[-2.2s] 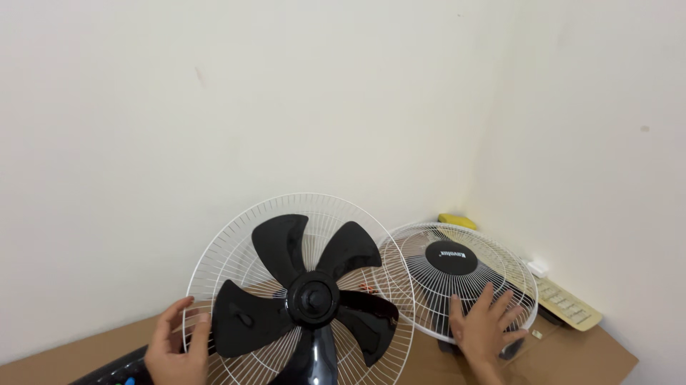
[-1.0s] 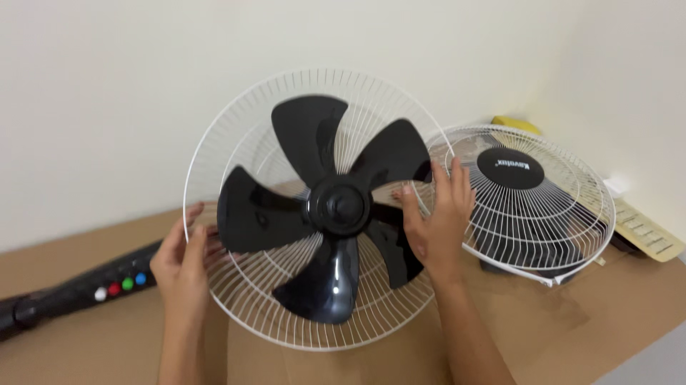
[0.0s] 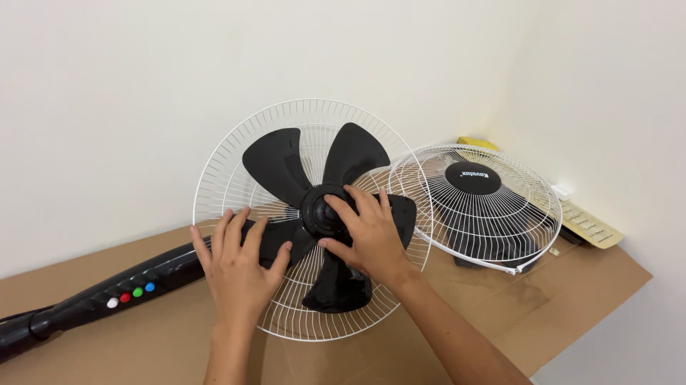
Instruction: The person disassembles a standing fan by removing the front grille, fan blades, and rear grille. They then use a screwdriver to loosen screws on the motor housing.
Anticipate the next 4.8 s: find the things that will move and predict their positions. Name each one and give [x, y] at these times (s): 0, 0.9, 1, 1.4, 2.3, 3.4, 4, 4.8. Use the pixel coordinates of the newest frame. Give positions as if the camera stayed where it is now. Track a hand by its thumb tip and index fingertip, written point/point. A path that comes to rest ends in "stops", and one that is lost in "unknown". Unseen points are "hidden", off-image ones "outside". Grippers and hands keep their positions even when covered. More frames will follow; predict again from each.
black five-blade fan propeller: [327, 212] [323, 213] [323, 215] [314, 212] [307, 216] stops
left hand: [287, 243]/[263, 219] [273, 236]/[229, 207] [271, 239]/[244, 223] [261, 233]/[258, 235] stops
right hand: [321, 245]/[330, 196] [325, 223]/[350, 198] [325, 224]/[344, 204] [322, 219]/[340, 205] [322, 212]/[342, 210] [333, 213]/[352, 227] [330, 222]/[336, 198] [336, 220]/[341, 207]

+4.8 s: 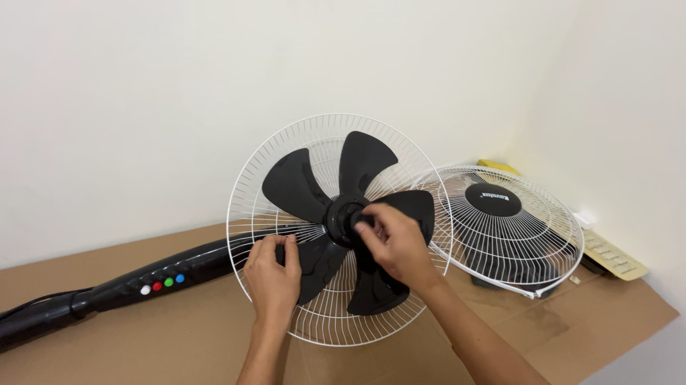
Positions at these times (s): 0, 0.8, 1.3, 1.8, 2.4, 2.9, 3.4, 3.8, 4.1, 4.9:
black five-blade fan propeller: [349, 221] [355, 223] [353, 223] [349, 228] [345, 229] [345, 227] [348, 229] [352, 213] [434, 193] [536, 209]
round black blade cap: [361, 222] [430, 270] stops
left hand: [291, 235]/[286, 242] [287, 245]/[268, 226] [279, 238]/[275, 222] [265, 239]/[275, 220] [222, 254]/[284, 224] [224, 256]/[282, 223] [221, 258]/[279, 219] [226, 250]/[280, 216] [236, 246]/[289, 220] [283, 243]/[298, 228]
right hand: [361, 230]/[367, 217] [450, 270]/[444, 257] [388, 242]/[416, 209] [332, 256]/[340, 198] [337, 256]/[341, 195] [338, 253]/[340, 196] [328, 252]/[341, 194] [334, 236]/[362, 175] [417, 201]/[457, 138] [504, 217]/[549, 186]

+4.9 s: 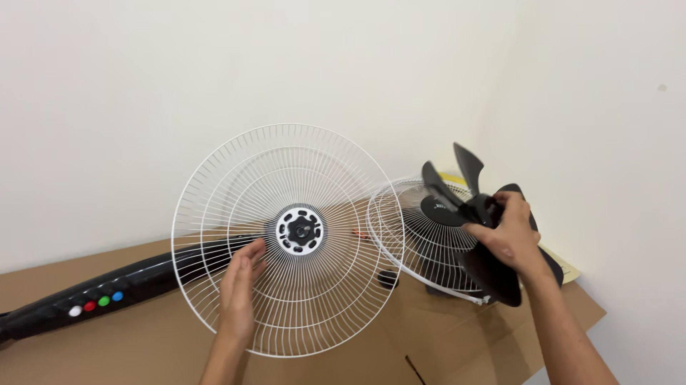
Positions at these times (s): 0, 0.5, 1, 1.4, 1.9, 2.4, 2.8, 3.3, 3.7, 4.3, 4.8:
black five-blade fan propeller: [488, 217] [462, 215] [425, 222] [373, 290] stops
black lobed grille lock nut: [300, 230] [300, 230] [300, 230] [300, 230] [300, 230] [311, 233] stops
left hand: [244, 257]/[261, 241] [248, 259]/[263, 242] [255, 261]/[265, 244] [265, 264]/[268, 243] [260, 262]/[269, 244] [252, 266]/[230, 249] [216, 258]/[193, 244] [202, 266]/[197, 244] stops
right hand: [462, 226]/[502, 195] [426, 223]/[463, 197] [413, 234]/[430, 205] [421, 241]/[434, 212] [396, 257]/[399, 236] [297, 253]/[330, 222] [300, 249]/[320, 228] [299, 244]/[326, 230] [296, 239]/[327, 231] [299, 248]/[328, 229] [303, 245]/[324, 228]

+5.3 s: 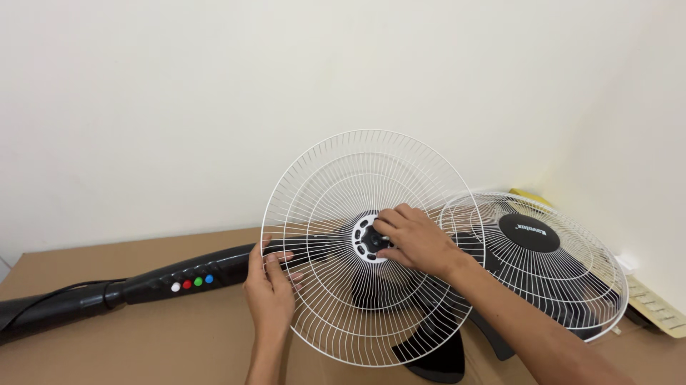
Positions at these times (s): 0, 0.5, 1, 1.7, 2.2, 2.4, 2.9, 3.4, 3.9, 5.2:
right hand: [378, 258]/[376, 226] [352, 242]/[393, 236] [358, 239]/[389, 237] [352, 246]/[390, 239] [361, 270]/[378, 213] [350, 246]/[392, 237] [361, 253]/[371, 226] [353, 258]/[386, 220] [357, 250]/[377, 228] [377, 254]/[392, 220]

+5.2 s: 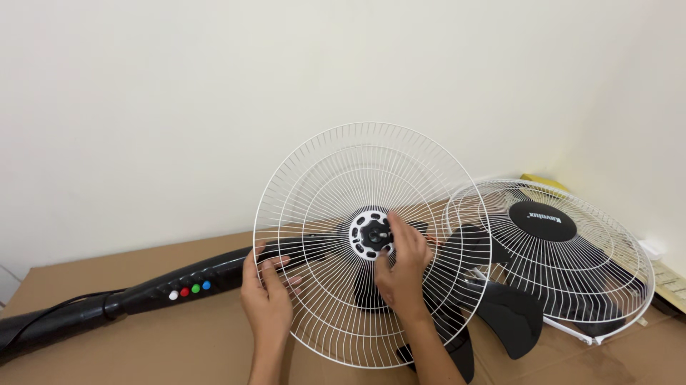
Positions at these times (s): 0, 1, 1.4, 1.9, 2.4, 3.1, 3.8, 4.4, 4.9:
left hand: [269, 262]/[264, 245] [268, 262]/[264, 242] [269, 262]/[265, 243] [272, 260]/[265, 243] [272, 261]/[266, 245] [273, 260]/[266, 245] [273, 260]/[266, 246] [275, 254]/[243, 242] [256, 302]/[232, 279]
right hand: [378, 252]/[393, 217] [364, 250]/[384, 224] [358, 246]/[389, 230] [356, 248]/[388, 233] [353, 248]/[389, 234] [359, 248]/[385, 228] [356, 249]/[390, 230] [356, 248]/[385, 228] [350, 250]/[381, 229]

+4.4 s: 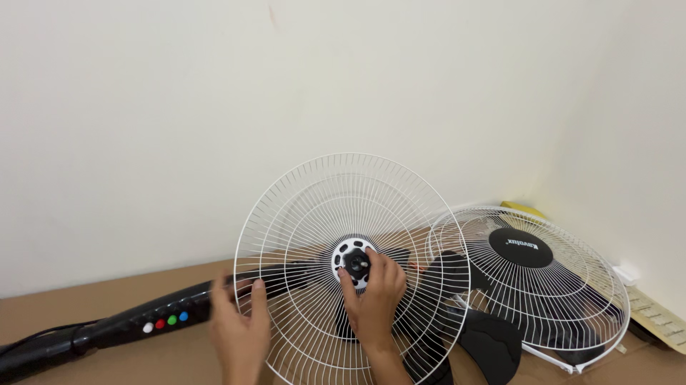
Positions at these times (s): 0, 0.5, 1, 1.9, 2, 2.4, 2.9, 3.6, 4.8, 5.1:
left hand: [255, 280]/[222, 268] [234, 331]/[209, 306] [223, 300]/[205, 279] [276, 280]/[261, 260] [286, 284]/[276, 263] [261, 295]/[234, 263] [250, 292]/[252, 273] [246, 292]/[250, 274] stops
right hand: [339, 273]/[368, 252] [333, 275]/[364, 253] [342, 268]/[372, 245] [346, 274]/[362, 245] [346, 276]/[367, 245] [347, 277]/[364, 250] [344, 273]/[363, 248] [340, 272]/[367, 251] [345, 276]/[363, 251] [353, 273]/[366, 250]

